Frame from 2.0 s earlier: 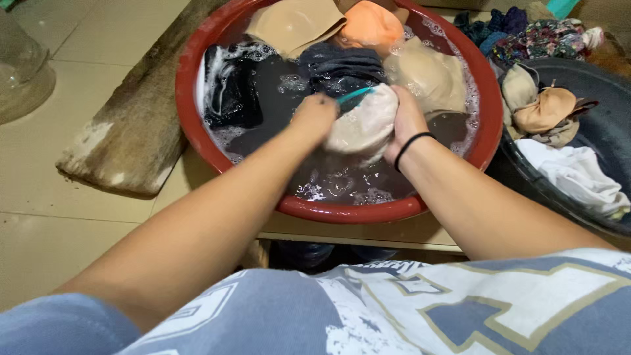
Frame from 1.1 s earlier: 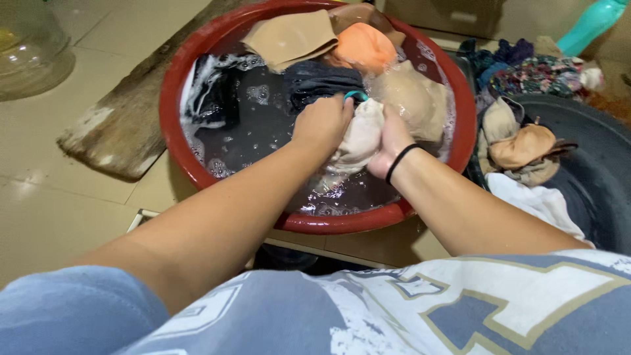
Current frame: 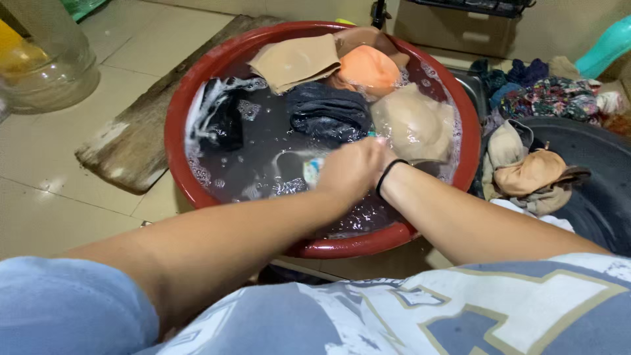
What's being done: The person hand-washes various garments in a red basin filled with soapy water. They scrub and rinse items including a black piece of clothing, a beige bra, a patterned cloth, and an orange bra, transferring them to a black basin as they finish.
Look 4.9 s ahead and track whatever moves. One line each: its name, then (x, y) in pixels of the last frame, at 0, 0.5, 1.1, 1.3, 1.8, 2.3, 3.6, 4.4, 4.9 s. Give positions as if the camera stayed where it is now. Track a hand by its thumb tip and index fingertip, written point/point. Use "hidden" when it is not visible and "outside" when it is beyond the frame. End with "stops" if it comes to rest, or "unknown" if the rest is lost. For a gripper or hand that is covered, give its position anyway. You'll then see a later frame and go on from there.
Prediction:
white patterned cloth with teal trim: (315, 170) (346, 154) (306, 161) (305, 165) (340, 155) (348, 155) (322, 176) (367, 107) (344, 135)
left hand: (372, 140)/(368, 155) (353, 118)/(348, 136) (366, 127)/(361, 142) (365, 133)/(358, 143) (328, 150)/(324, 141) (300, 159)/(299, 150) (305, 211)/(295, 159) (346, 126)/(349, 82) (305, 104)/(353, 122)
right hand: (350, 129)/(338, 135) (335, 118)/(321, 129) (351, 122)/(341, 129) (350, 118)/(338, 126) (333, 147)/(334, 149) (368, 118)/(367, 123) (327, 178)/(332, 175) (362, 124)/(333, 127) (360, 102)/(351, 101)

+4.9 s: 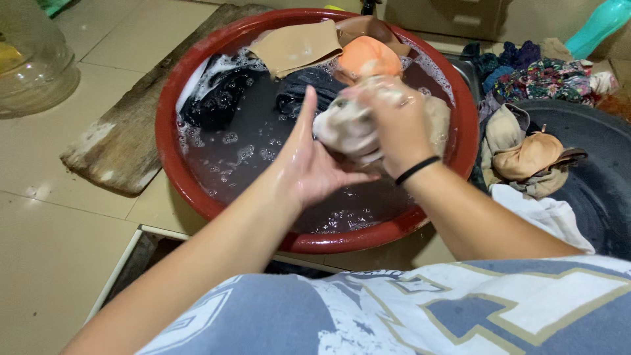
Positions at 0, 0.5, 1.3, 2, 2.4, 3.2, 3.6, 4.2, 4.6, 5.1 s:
white patterned cloth with teal trim: (351, 126) (367, 120) (441, 94) (540, 139) (543, 141) (530, 150) stops
orange bra: (369, 58) (369, 58) (369, 58) (388, 67) (391, 77) (313, 157) (318, 146) (369, 162) (351, 173) (379, 155)
left hand: (311, 94)/(357, 112) (362, 85)/(362, 107) (423, 79)/(421, 91) (393, 68)/(395, 55) (393, 84)/(392, 76) (319, 127)/(311, 138) (299, 143)/(296, 144) (396, 125)/(377, 132) (342, 115)/(330, 112) (408, 121)/(388, 126)
right hand: (368, 91)/(358, 90) (368, 93)/(356, 95) (487, 94)/(447, 96) (554, 135)/(586, 107) (553, 136)/(560, 118) (351, 136)/(356, 141) (352, 133)/(354, 141) (373, 110)/(353, 117) (358, 121)/(342, 137) (357, 118)/(348, 124)

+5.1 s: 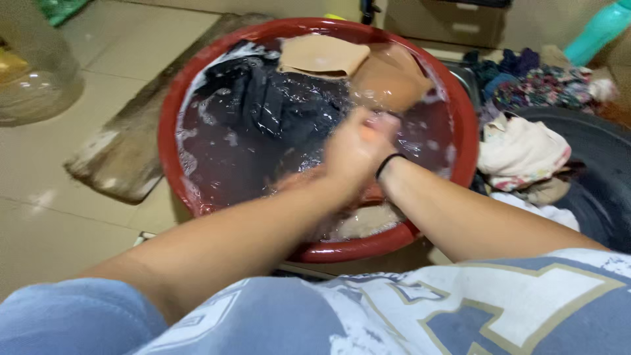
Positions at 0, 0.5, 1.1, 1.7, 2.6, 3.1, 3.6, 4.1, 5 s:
orange bra: (369, 158) (357, 193) (352, 162) (322, 182) (352, 169) (356, 166) (353, 157) (317, 156) (351, 147)
left hand: (390, 124)/(372, 128) (394, 151)/(384, 152) (355, 127)/(344, 111) (325, 126)/(325, 131) (333, 140)/(316, 148) (355, 114)/(356, 128) (351, 121)/(351, 131) (313, 116)/(300, 133) (335, 145)/(329, 149)
right hand: (345, 121)/(337, 127) (347, 130)/(340, 138) (353, 106)/(345, 113) (326, 123)/(314, 131) (362, 130)/(354, 139) (366, 116)/(352, 122) (350, 119)/(345, 130) (363, 142)/(370, 138) (361, 111)/(350, 122)

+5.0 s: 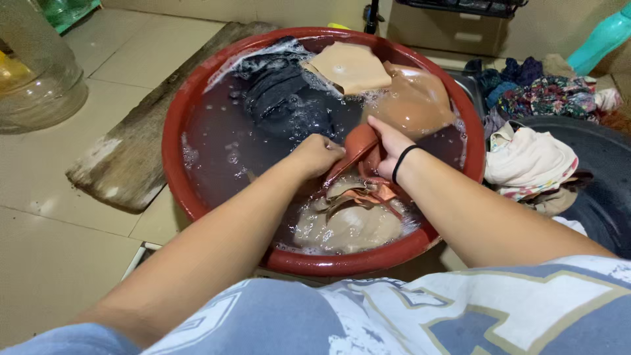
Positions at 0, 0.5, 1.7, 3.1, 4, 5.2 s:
orange bra: (358, 153) (363, 185) (386, 134) (354, 178) (341, 161) (379, 157)
left hand: (342, 151)/(336, 155) (390, 118)/(379, 120) (318, 133)/(321, 124) (376, 127)/(368, 141) (319, 160)/(311, 143) (352, 121)/(351, 115)
right hand: (368, 118)/(357, 129) (363, 117)/(355, 123) (405, 92)/(387, 101) (355, 128)/(345, 141) (373, 148)/(368, 144) (397, 139)/(374, 116)

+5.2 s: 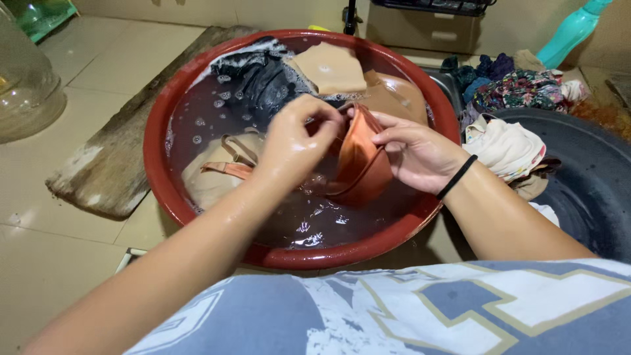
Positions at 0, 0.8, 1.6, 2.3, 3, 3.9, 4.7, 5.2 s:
orange bra: (361, 158) (345, 155) (382, 151) (342, 154) (371, 140) (357, 152) (363, 139) (333, 137)
left hand: (333, 123)/(332, 117) (346, 119)/(342, 118) (411, 158)/(379, 164) (327, 142)/(328, 159) (367, 126)/(367, 125) (363, 121)/(350, 134) (361, 109)/(350, 121) (316, 118)/(309, 100)
right hand: (378, 139)/(355, 117) (349, 151)/(350, 111) (356, 126)/(337, 133) (350, 130)/(336, 141) (369, 108)/(351, 106) (355, 119)/(339, 127) (357, 117)/(343, 117) (339, 116)/(330, 124)

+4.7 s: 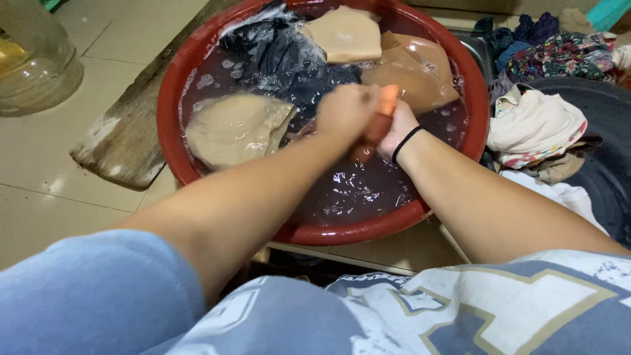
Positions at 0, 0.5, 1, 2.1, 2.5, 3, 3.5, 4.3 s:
orange bra: (381, 116) (348, 116) (353, 117) (404, 114) (359, 131) (383, 111) (520, 115) (601, 130)
left hand: (379, 83)/(367, 96) (329, 93)/(323, 74) (363, 163)/(350, 72) (380, 114)/(389, 121) (350, 66)/(371, 79) (413, 108)/(397, 115) (482, 103)/(468, 83) (596, 111)/(580, 95)
right hand: (375, 92)/(360, 93) (355, 91)/(345, 100) (364, 78)/(358, 80) (430, 69)/(427, 70) (366, 96)/(359, 103) (366, 114)/(350, 118) (571, 85)/(514, 77) (614, 154)/(606, 153)

